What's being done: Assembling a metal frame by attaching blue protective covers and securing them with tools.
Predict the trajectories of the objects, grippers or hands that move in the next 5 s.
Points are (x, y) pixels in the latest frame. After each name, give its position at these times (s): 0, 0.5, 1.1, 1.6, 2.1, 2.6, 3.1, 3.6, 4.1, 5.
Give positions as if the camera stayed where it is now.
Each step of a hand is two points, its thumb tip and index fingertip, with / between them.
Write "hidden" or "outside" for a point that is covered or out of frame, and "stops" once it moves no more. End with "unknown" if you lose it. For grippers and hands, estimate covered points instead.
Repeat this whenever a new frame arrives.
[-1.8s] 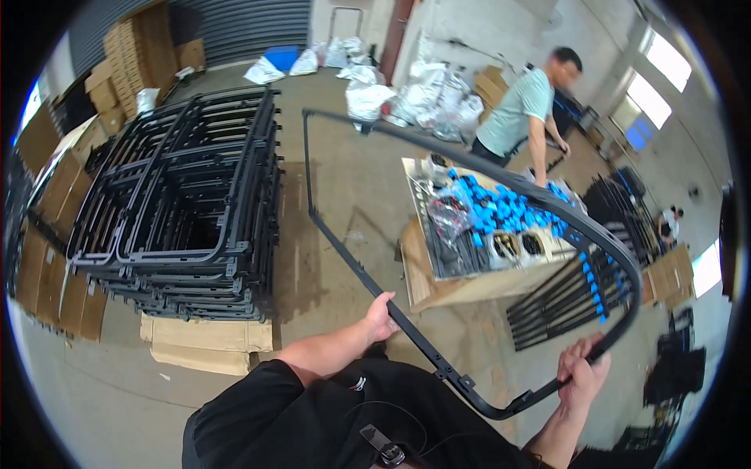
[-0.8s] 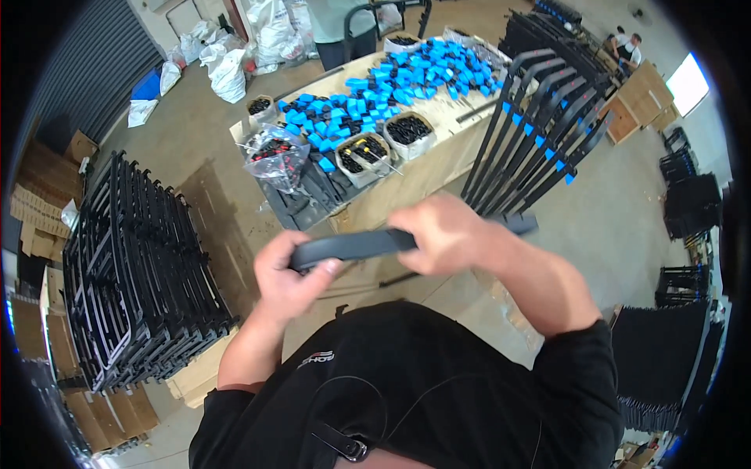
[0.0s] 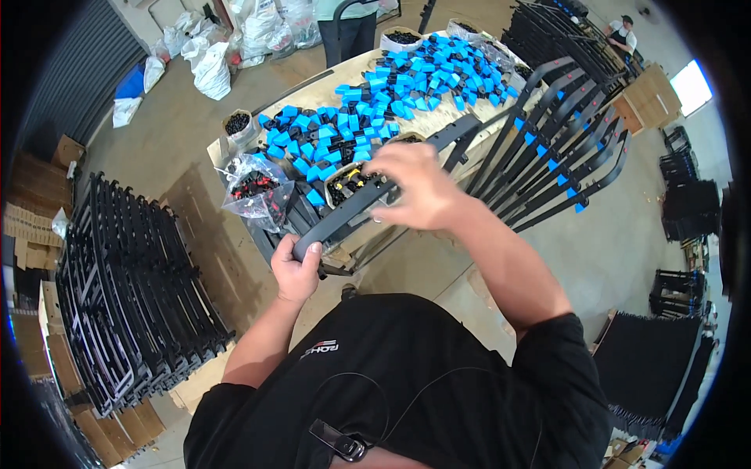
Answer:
black metal frame: (378, 188) (383, 184) (382, 173) (378, 167) (382, 169) (388, 163) stops
left hand: (314, 241)/(305, 249) (309, 236)/(298, 242) (256, 238)/(274, 243) (268, 222)/(282, 228) (268, 227)/(281, 232) (297, 196)/(288, 195) (327, 176)/(310, 191) (323, 174)/(309, 184) (326, 168)/(314, 179) (320, 176)/(309, 185)
right hand: (384, 202)/(377, 172) (459, 108)/(461, 121) (446, 110)/(452, 125) (450, 103)/(456, 116) (450, 107)/(464, 120) (451, 174)/(451, 169) (395, 167)/(391, 161) (409, 164)/(406, 161) (409, 150)/(407, 150) (414, 124)/(415, 129)

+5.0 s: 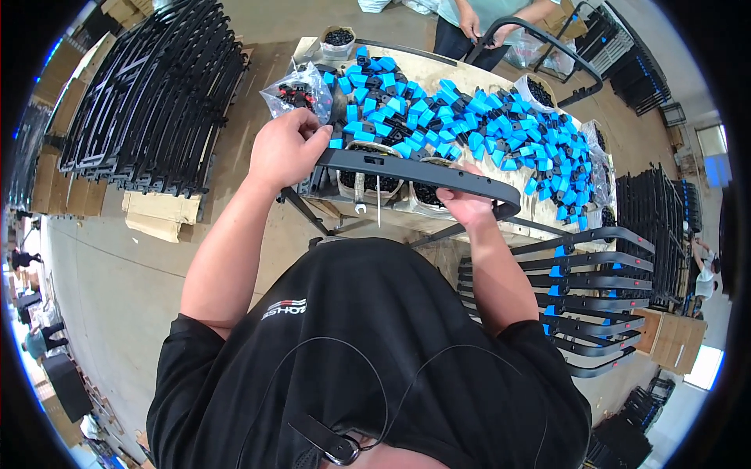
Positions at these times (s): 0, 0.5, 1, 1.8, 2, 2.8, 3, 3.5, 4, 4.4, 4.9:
blue and black plastic cover: hidden hidden hidden hidden hidden hidden hidden hidden hidden (364, 138) (372, 111)
handful of black screws: (460, 193) hidden hidden hidden hidden (415, 206) (444, 237) (480, 250) (465, 298) (441, 298) (453, 290)
left hand: (327, 133)/(315, 134) (331, 132)/(317, 133) (329, 135)/(315, 135) (332, 135)/(317, 137) (329, 134)/(316, 136) (321, 132)/(310, 133) (313, 131)/(304, 133) (351, 121)/(339, 118) (353, 144)/(362, 131) (360, 146)/(363, 130) (369, 121)/(373, 110)
right hand: (465, 164)/(461, 169) (409, 174)/(407, 177) (383, 165)/(389, 167) (389, 181)/(390, 176) (392, 181)/(391, 174) (411, 195)/(405, 201) (442, 224)/(437, 228) (482, 237)/(478, 245) (469, 288)/(467, 283) (445, 291)/(441, 288) (460, 279)/(456, 278)

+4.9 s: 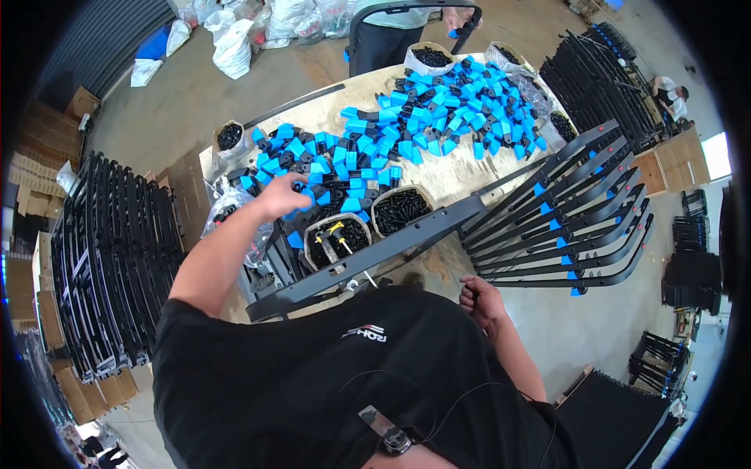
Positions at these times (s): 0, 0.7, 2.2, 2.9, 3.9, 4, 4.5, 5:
blue and black plastic cover: (304, 193) (522, 302) (464, 263) (471, 248) (468, 245) (466, 245) (466, 243) (466, 236)
blue and black plastic cover: hidden (468, 319) (442, 281) (451, 276) (449, 269) (448, 269) (444, 275) (437, 283)
handful of black screws: (469, 294) (506, 249) (479, 247) (473, 239) (471, 236) (469, 236) (469, 237) (474, 244)
left hand: (308, 207)/(304, 190) (473, 315)/(476, 286) (469, 261)/(448, 260) (467, 253)/(455, 248) (459, 248)/(451, 243) (458, 248)/(450, 243) (456, 250)/(448, 248) (446, 251)/(438, 248)
right hand: (469, 282)/(467, 283) (510, 239)/(495, 242) (474, 241)/(477, 241) (467, 226)/(460, 229) (464, 224)/(462, 227) (462, 224)/(460, 227) (459, 222)/(467, 233) (469, 219)/(463, 240)

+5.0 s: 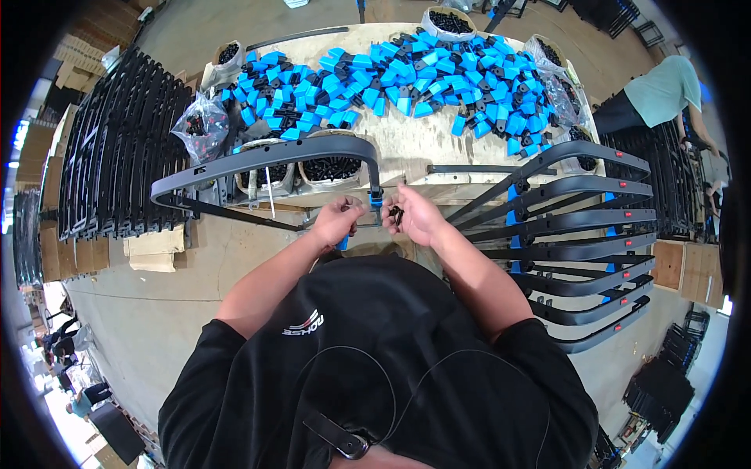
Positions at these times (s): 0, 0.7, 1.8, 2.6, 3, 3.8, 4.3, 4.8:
handful of black screws: (395, 215) (380, 226) hidden hidden hidden hidden hidden hidden
left hand: (364, 211)/(362, 207) (372, 229)/(374, 217) (365, 188)/(365, 202) (367, 200)/(361, 203) (366, 198)/(365, 196) (362, 196)/(360, 202) (364, 184)/(362, 202) (365, 186)/(363, 199)
right hand: (399, 185)/(384, 205) (384, 194)/(365, 210) unknown

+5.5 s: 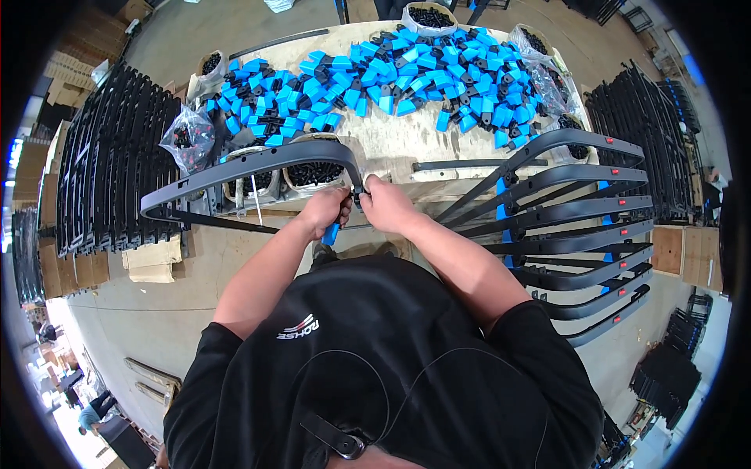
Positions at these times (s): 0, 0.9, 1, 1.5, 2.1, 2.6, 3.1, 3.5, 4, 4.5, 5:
blue and black plastic cover: (330, 233) (329, 233) (329, 233) (329, 232) (330, 233) (334, 231) (327, 231) (328, 232) (328, 234) (328, 235) (282, 243)

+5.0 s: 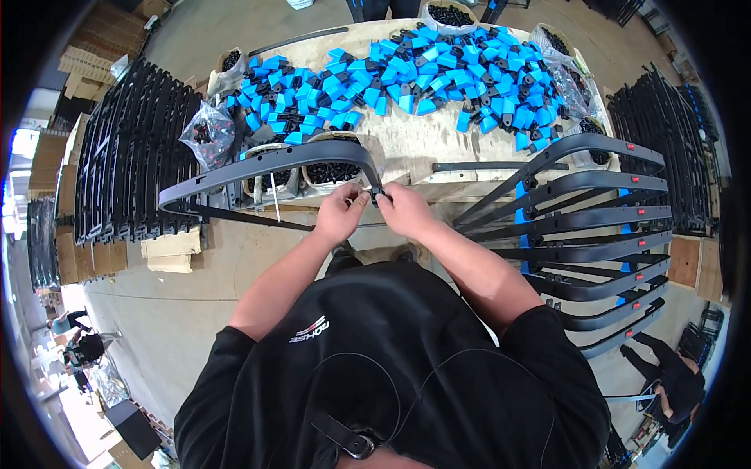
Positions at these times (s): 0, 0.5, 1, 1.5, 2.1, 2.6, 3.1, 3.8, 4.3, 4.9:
blue and black plastic cover: (297, 240) (253, 246) (215, 252) (216, 245) (224, 232) (221, 230) (219, 232) (205, 223) (205, 223) (212, 225)
handful of black screws: hidden (320, 228) (236, 238) hidden hidden hidden hidden (214, 235) (217, 237) hidden
left hand: (366, 199)/(361, 198) (325, 239)/(327, 222) (214, 225)/(215, 224) (195, 224)/(197, 221) (210, 220)/(212, 225) (210, 221)/(215, 225) (215, 240)/(213, 215) (209, 245)/(208, 232) (211, 239)/(208, 234) (210, 222)/(212, 223)
right hand: (378, 201)/(390, 201) (325, 199)/(307, 211) (230, 242)/(233, 231) (214, 260)/(229, 250) (218, 245)/(234, 238) (218, 240)/(226, 236) (219, 235)/(226, 233) (218, 214)/(215, 223) (216, 231)/(217, 231) (223, 220)/(225, 217)

